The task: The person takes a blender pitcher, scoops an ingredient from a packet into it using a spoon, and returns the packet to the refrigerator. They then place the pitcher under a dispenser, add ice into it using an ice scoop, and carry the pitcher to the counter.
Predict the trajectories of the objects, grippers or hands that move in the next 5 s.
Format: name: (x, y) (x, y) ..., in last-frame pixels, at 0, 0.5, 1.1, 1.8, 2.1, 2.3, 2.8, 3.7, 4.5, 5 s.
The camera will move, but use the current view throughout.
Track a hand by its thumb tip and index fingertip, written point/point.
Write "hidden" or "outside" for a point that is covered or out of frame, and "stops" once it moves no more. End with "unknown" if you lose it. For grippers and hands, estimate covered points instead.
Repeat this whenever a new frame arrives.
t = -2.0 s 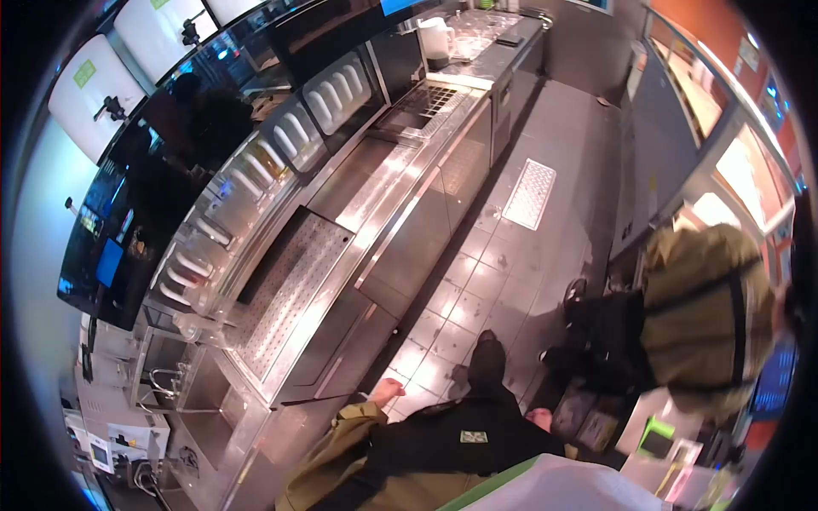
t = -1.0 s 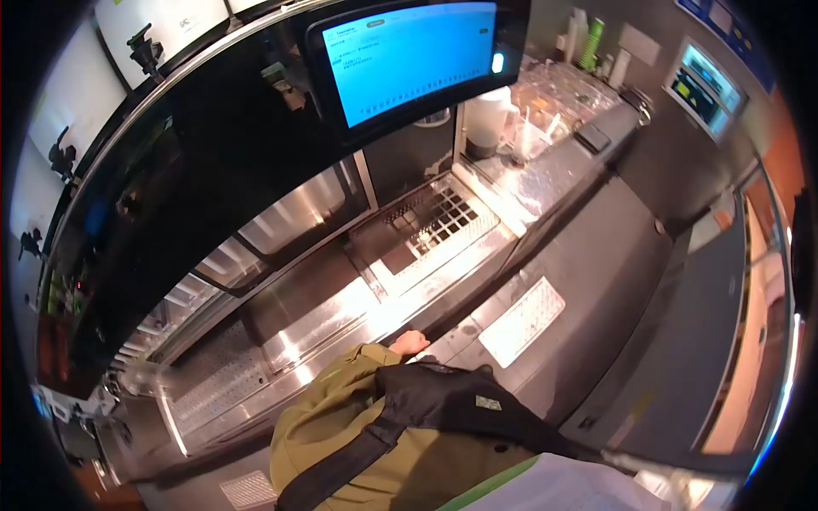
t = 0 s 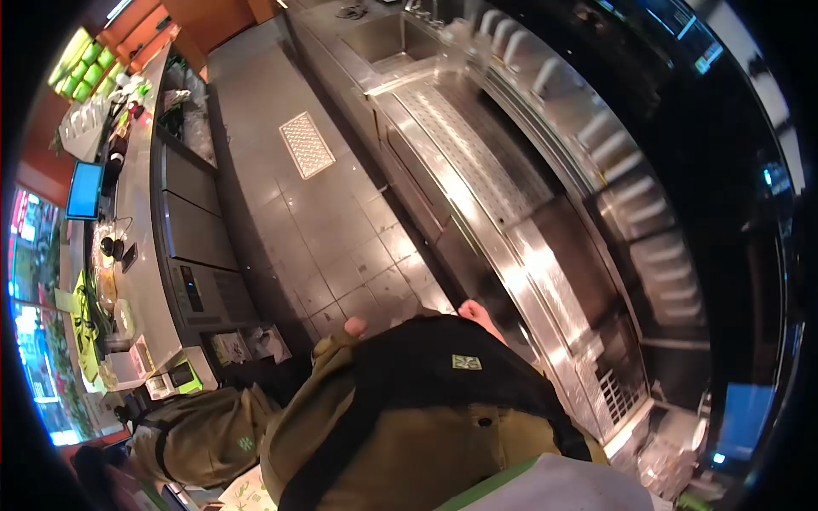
clear blender pitcher: hidden outside outside outside outside outside outside (347, 341) outside outside
black pitcher lid: hidden outside outside outside outside outside (334, 1) hidden hidden hidden
left hand: (370, 320)/(367, 323) (334, 266)/(332, 274) outside outside outside outside (330, 28)/(330, 23) (352, 302)/(359, 315) outside outside
right hand: (463, 310)/(463, 316) (416, 60)/(414, 68) outside outside outside outside (370, 14)/(375, 16) (347, 333)/(342, 340) outside outside

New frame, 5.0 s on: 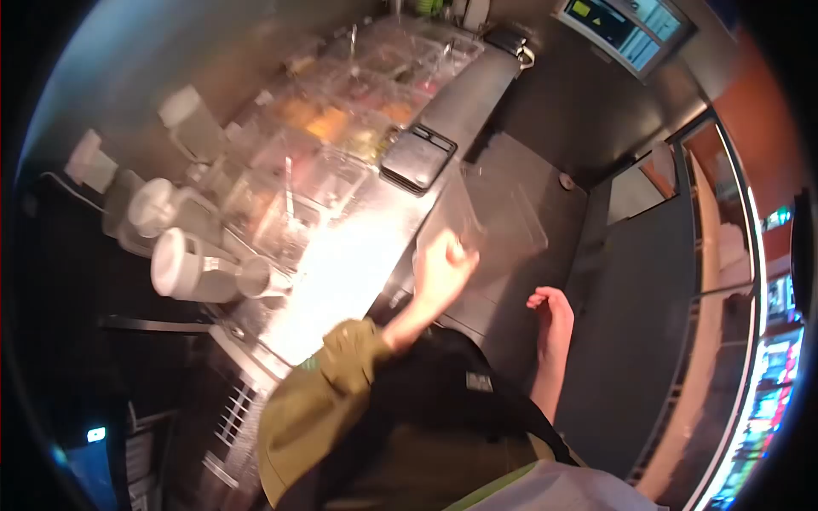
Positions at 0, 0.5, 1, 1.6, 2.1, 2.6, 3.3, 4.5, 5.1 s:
clear blender pitcher: (483, 224) (503, 89) (471, 90) (459, 84) (453, 82) (445, 78) (458, 88) (437, 102) (437, 102)
clear topping container lid: (330, 112) (330, 112) (330, 112) (351, 112) (370, 74) (369, 77) (357, 79) hidden hidden
steel refrigerator door: hidden hidden hidden hidden hidden hidden hidden (483, 127) (512, 122)
left hand: (472, 253)/(454, 253) (494, 104)/(487, 100) (476, 106)/(470, 108) (464, 98)/(465, 103) (463, 97)/(462, 102) (458, 90)/(461, 100) (465, 103)/(463, 105) (565, 171)/(560, 175) (574, 204)/(569, 208)
right hand: (555, 296)/(541, 291) (615, 155)/(608, 157) (465, 38)/(463, 41) (365, 75)/(360, 75) (373, 52)/(373, 56) (374, 54)/(370, 57) (334, 98)/(328, 98) (480, 121)/(475, 122) (558, 138)/(558, 143)

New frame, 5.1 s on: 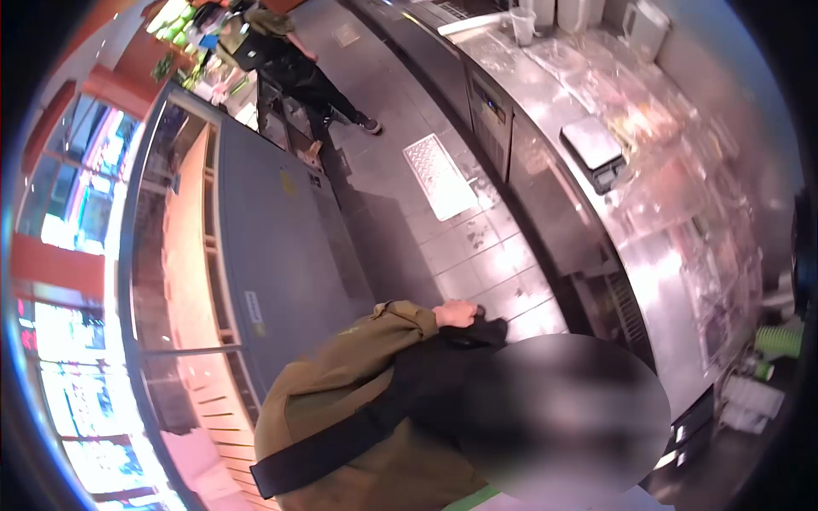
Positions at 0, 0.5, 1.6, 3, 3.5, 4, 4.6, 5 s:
steel refrigerator door: (602, 392) (589, 430) (605, 423) stops
left hand: (471, 320)/(472, 317) (493, 338)/(489, 334) (602, 290)/(601, 282) (621, 289)/(624, 282) (608, 285)/(612, 276) (610, 293)/(614, 288) (614, 292)/(617, 286) (607, 307)/(609, 304)
right hand: (557, 399)/(551, 399) (563, 480)/(562, 489) (597, 338)/(599, 335) (603, 349)/(605, 345) (611, 302)/(615, 303) (614, 297)/(614, 299) (624, 305)/(626, 303) (616, 310)/(615, 307)

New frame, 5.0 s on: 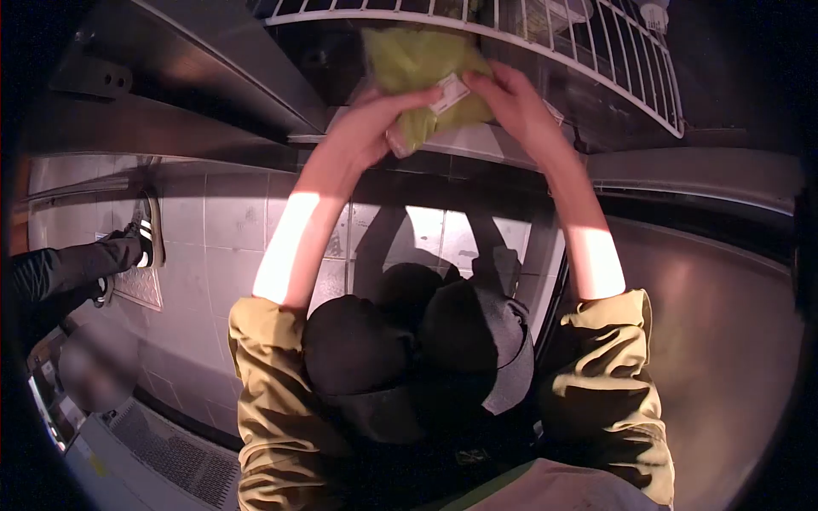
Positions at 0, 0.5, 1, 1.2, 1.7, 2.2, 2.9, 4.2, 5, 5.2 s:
green ingredient packet: (428, 87) (362, 184) (325, 204) (344, 247) hidden hidden hidden hidden hidden hidden
long black spoon: hidden hidden (468, 69) (512, 143) hidden hidden hidden hidden hidden hidden
left hand: (434, 97)/(433, 84) (384, 219)/(382, 187) (358, 224)/(356, 184) (352, 257)/(360, 192) unknown
right hand: (474, 70)/(463, 69) (457, 49)/(463, 54) (475, 92)/(478, 106) (537, 194)/(541, 207) unknown

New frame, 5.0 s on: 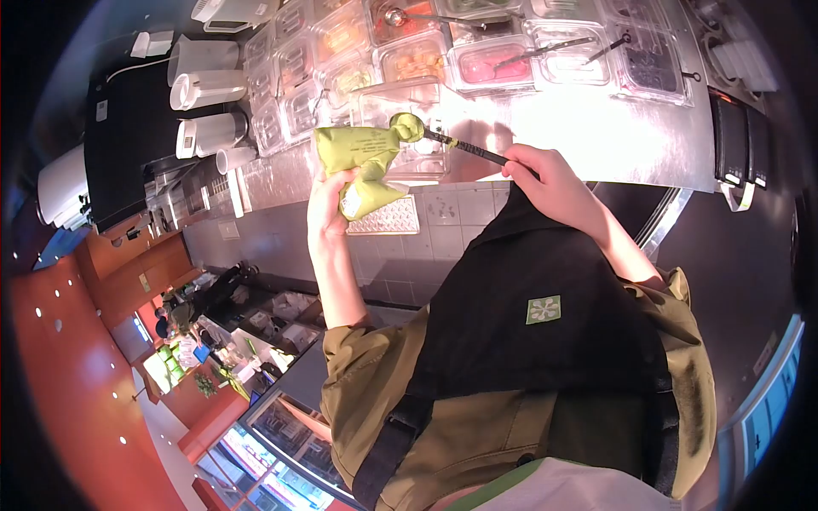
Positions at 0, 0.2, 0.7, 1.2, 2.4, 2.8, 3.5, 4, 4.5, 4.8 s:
green ingredient packet: (360, 166) (361, 167) (345, 180) (340, 188) (363, 170) (367, 164) (370, 173) (373, 174) (361, 185) (357, 199)
long black spoon: (458, 144) (457, 151) (440, 129) (426, 138) (447, 149) (452, 152) (458, 154) (459, 154) (442, 144) (433, 152)
left hand: (353, 171)/(353, 152) (352, 171)/(351, 152) (341, 186)/(320, 157) (338, 199)/(312, 173) (356, 166)/(341, 146) (356, 161)/(342, 141) (354, 168)/(352, 150) (355, 173)/(355, 155) (348, 185)/(336, 166) (344, 204)/(330, 185)
right hand: (512, 168)/(510, 171) (512, 172)/(509, 172) (510, 171)/(497, 150) (497, 163)/(479, 141) (496, 171)/(488, 173) (501, 174)/(491, 177) (505, 177)/(497, 180) (510, 178)/(500, 177) (514, 182)/(501, 161) (501, 180)/(486, 160)

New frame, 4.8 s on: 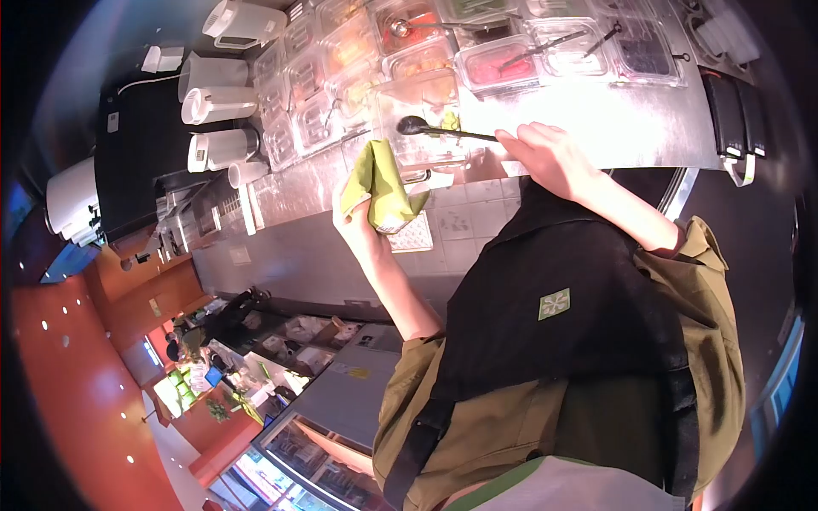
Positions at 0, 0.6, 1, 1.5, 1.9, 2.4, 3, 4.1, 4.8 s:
green ingredient packet: (381, 185) (388, 216) (438, 265) (470, 285) (511, 276) (521, 202) (551, 140) (557, 113) (557, 113)
long black spoon: (455, 133) (449, 136) (456, 128) (459, 133) (568, 218) (573, 155) hidden hidden hidden
left hand: (367, 190)/(352, 172) (368, 227)/(364, 212) (425, 277)/(420, 252) (457, 306)/(448, 285) (500, 272)/(498, 252) (523, 200)/(521, 190) (548, 141)/(551, 138) (537, 121)/(528, 115) (533, 120)/(521, 109)
right hand: (522, 156)/(506, 137) (520, 151)/(499, 135) (508, 134)/(500, 126) (510, 149)/(501, 133) (598, 211)/(593, 212) (589, 162)/(586, 164) (579, 141)/(579, 134) (586, 162)/(581, 160) (586, 165)/(582, 162)

